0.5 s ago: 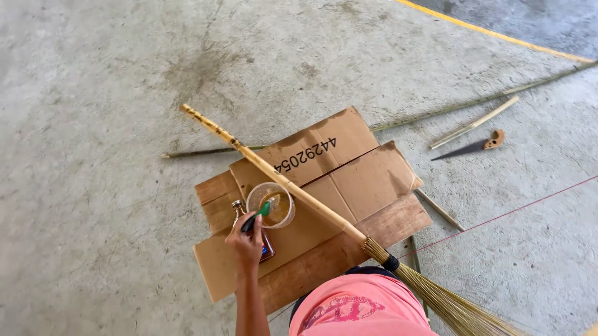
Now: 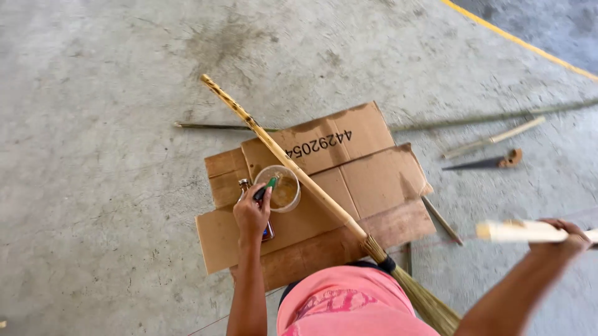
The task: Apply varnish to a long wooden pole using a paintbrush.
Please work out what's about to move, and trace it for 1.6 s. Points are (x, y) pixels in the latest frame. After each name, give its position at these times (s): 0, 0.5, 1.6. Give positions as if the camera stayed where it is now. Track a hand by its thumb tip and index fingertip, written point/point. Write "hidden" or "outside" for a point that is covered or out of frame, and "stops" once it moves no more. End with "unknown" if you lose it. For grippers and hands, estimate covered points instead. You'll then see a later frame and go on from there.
green and black paintbrush: (268, 186) (254, 171) (244, 166)
broom with thick pale handle: (533, 233) (414, 172) (406, 187)
broom with thin curved pale handle: hidden (457, 144) (435, 168)
left hand: (268, 189)/(262, 185) (256, 172)/(249, 170) (268, 185)/(265, 182)
right hand: outside (422, 125)/(416, 124) (389, 146)/(385, 145)

